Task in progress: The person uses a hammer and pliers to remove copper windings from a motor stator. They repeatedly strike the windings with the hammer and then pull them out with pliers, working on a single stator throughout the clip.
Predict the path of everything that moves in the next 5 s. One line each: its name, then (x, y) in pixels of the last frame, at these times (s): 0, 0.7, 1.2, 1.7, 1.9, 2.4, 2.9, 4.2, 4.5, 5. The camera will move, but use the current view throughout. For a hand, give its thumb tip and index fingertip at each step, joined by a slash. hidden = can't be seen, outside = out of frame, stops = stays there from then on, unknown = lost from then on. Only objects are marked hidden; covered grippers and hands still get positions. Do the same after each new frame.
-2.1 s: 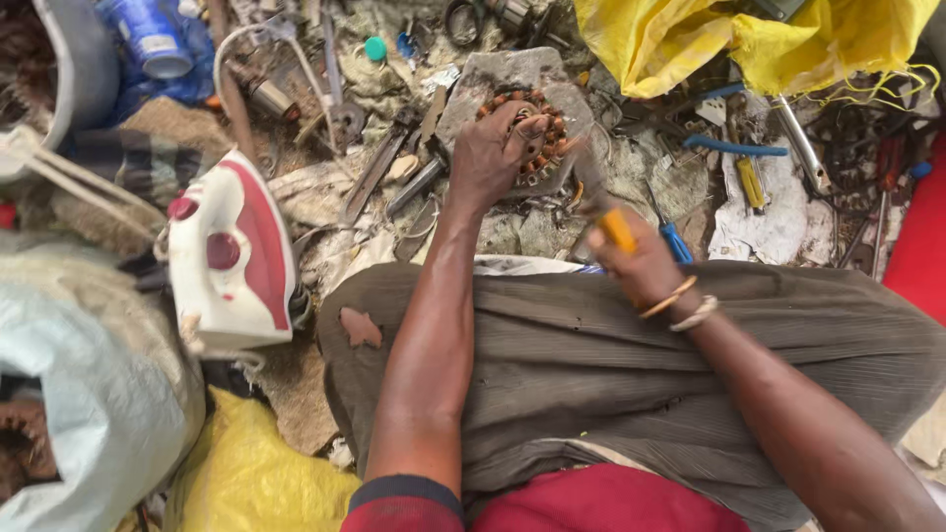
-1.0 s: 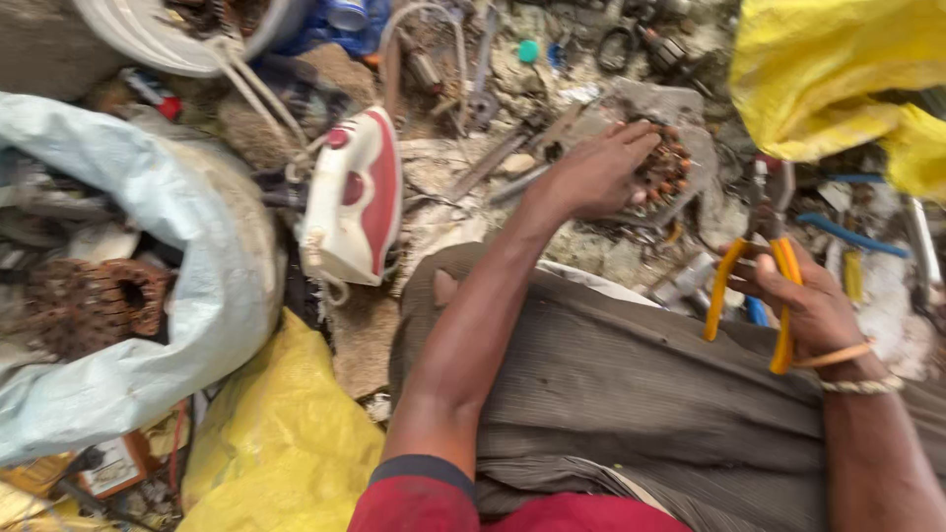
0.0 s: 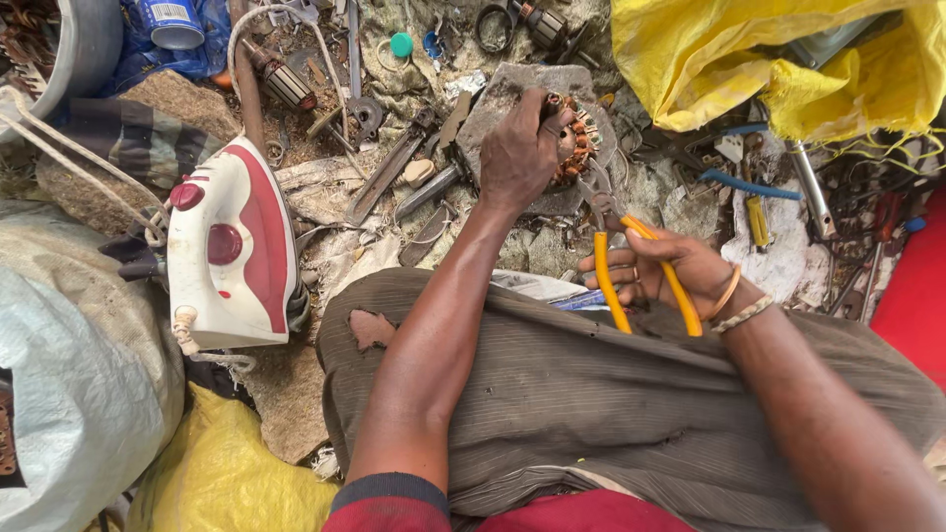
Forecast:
round motor stator with copper windings: (563, 139) (564, 140) (564, 141) (566, 105) (568, 120) (563, 124) (560, 122) (563, 115) (563, 115) (554, 137)
yellow-handled pliers: (621, 244) (621, 240) (654, 213) (623, 233) (648, 231) (635, 230) (618, 209) (610, 218) (611, 252) (606, 251)
left hand: (567, 109)/(550, 110) (563, 111)/(557, 102) (565, 109)/(557, 91) (564, 102)/(565, 129) (583, 121)/(571, 103) (578, 129)/(580, 112) (582, 127)/(574, 99) (565, 105)/(580, 115) (523, 67)/(512, 90) (580, 126)/(573, 126)
right hand: (630, 232)/(601, 229) (639, 230)/(590, 225) (633, 222)/(639, 191) (625, 250)/(605, 253) (640, 231)/(623, 234) (631, 220)/(621, 221) (602, 233)/(617, 190) (604, 232)/(595, 236) (603, 253)/(587, 250) (612, 236)/(581, 236)

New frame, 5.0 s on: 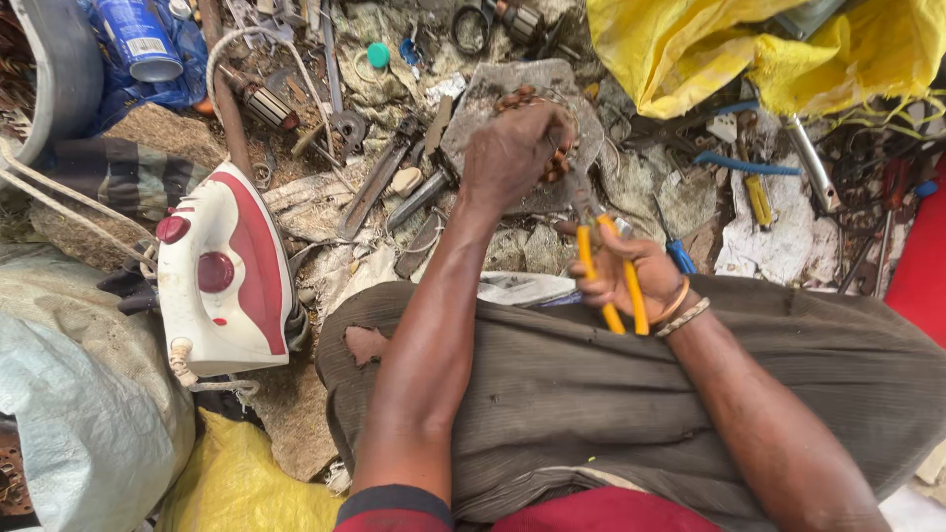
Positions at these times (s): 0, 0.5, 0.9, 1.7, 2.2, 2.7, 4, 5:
yellow-handled pliers: (599, 244) (645, 198) (601, 214) (588, 223) (610, 227) (583, 236) (637, 241) (627, 240)
left hand: (561, 120)/(555, 121) (564, 118)/(557, 121) (543, 120)/(554, 150) (560, 129)/(560, 119) (572, 133)/(568, 142) (562, 132)/(559, 115) unknown
right hand: (604, 228)/(572, 231) (647, 190)/(599, 191) (605, 238)/(598, 216) (586, 248)/(588, 233) (605, 241)/(592, 230) (590, 235)/(565, 229) (642, 245)/(618, 241) (622, 243)/(607, 225)

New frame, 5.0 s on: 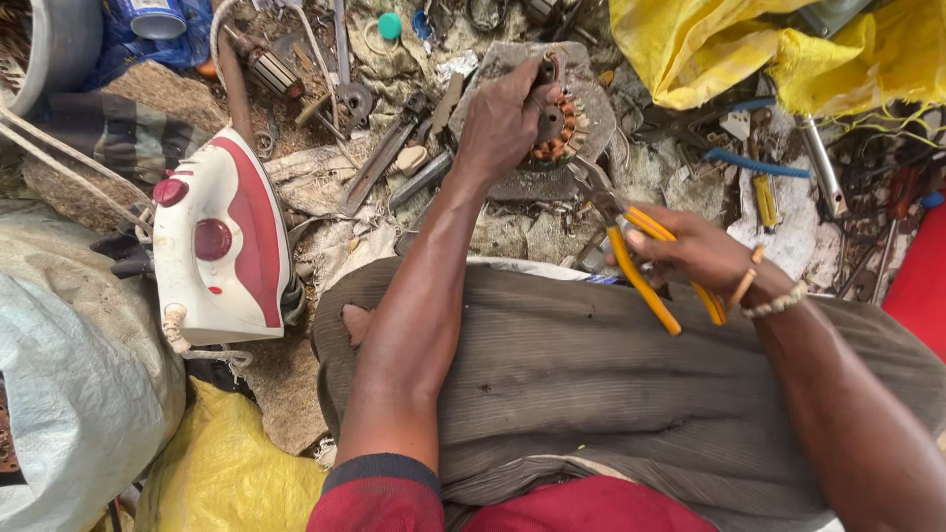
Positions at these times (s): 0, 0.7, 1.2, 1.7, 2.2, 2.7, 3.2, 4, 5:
yellow-handled pliers: (633, 236) (619, 232) (635, 197) (605, 220) (596, 234) (591, 236) (572, 261) (588, 210) (585, 216)
left hand: (551, 90)/(546, 87) (550, 91)/(540, 88) (555, 111)/(553, 102) (573, 90)/(570, 116) (564, 127)/(560, 117) (553, 104)/(553, 95) (549, 104)/(550, 97) (556, 90)/(544, 97) (548, 89)/(573, 108)
right hand: (628, 239)/(612, 220) (611, 224)/(584, 225) (621, 209)/(625, 184) (605, 244)/(595, 241) (599, 234)/(575, 233) (589, 238)/(579, 217) (583, 245)/(541, 234) (593, 237)/(598, 198) (580, 238)/(576, 223)

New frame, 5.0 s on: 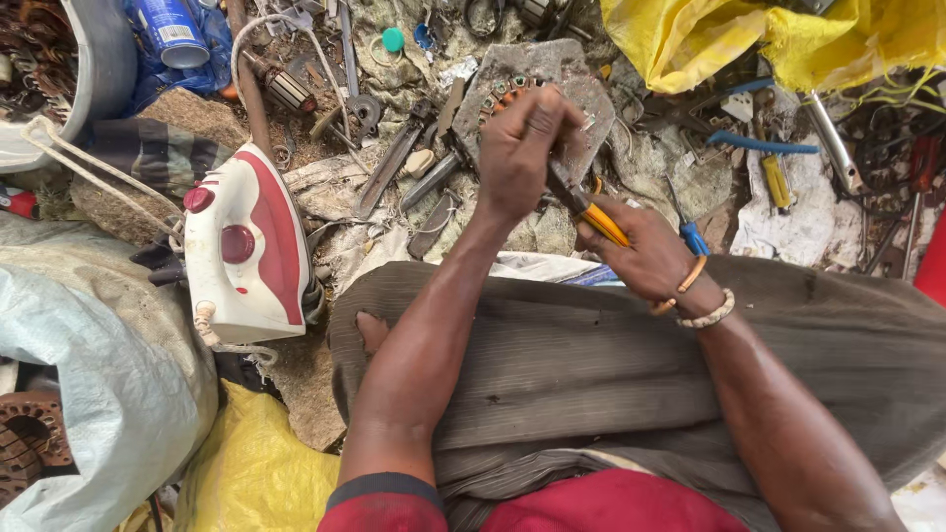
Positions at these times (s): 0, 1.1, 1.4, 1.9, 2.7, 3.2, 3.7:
round motor stator with copper windings: (529, 121) (551, 126) (545, 124) (548, 122) (557, 130) (514, 129) (555, 124)
yellow-handled pliers: (588, 211) (624, 225) (607, 221) (607, 224) (624, 189) (590, 232) (674, 200)
left hand: (539, 90)/(566, 106) (561, 111)/(551, 103) (562, 115)/(546, 114) (558, 110)/(544, 117) (552, 92)/(538, 101) (558, 106)/(546, 103) (581, 124)/(574, 101)
right hand: (584, 233)/(580, 219) (624, 236)/(612, 242) (608, 224)/(584, 230) (604, 224)/(579, 235) (625, 209)/(626, 168) (579, 229)/(575, 239) (655, 201)/(648, 211)

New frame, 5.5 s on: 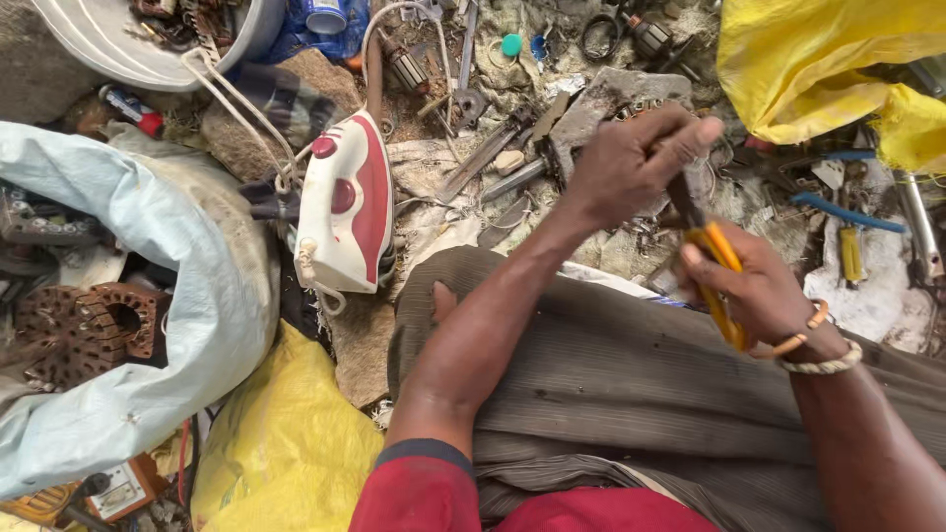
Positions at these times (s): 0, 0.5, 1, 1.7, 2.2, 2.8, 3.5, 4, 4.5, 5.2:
round motor stator with copper windings: (650, 145) (650, 145) (676, 137) (673, 140) (660, 135) (665, 147) (654, 147) (662, 142) (662, 142) (669, 150)
yellow-handled pliers: (705, 248) (758, 281) (739, 254) (687, 233) (721, 243) (673, 252) (683, 240) (693, 226) (722, 276) (762, 261)
left hand: (699, 145)/(694, 158) outside (658, 155)/(677, 126) (674, 144)/(668, 138) (687, 161)/(694, 149) (680, 156)/(666, 148) (668, 153)/(644, 151) (680, 125)/(681, 131) unknown
right hand: (692, 259)/(676, 249) (758, 277)/(723, 247) (724, 276)/(717, 271) (682, 266)/(690, 243) (704, 248)/(694, 250) (665, 263)/(652, 270) (667, 265)/(660, 254) (667, 252)/(675, 213) (712, 291)/(710, 284) (663, 176)/(665, 164)

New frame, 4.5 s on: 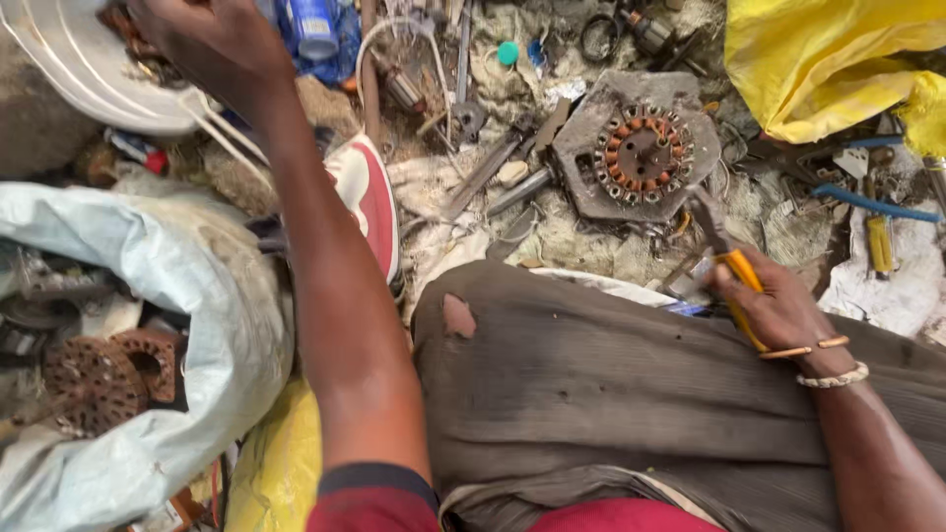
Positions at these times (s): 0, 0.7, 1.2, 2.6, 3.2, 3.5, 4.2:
round motor stator with copper windings: (643, 154) (666, 136) (654, 131) (654, 140) stops
yellow-handled pliers: (729, 262) (770, 244) (770, 244) (770, 244) (770, 244) (770, 244) hidden
blue-handled metal snips: (831, 173) (831, 173) (831, 173) (879, 224) (892, 207) (810, 231) (752, 230)
right hand: (720, 275)/(718, 268) (662, 160)/(663, 148) (644, 175)/(671, 181) (899, 251)/(925, 238) (908, 259)/(855, 193) (812, 228)/(792, 222) (737, 262)/(701, 217)

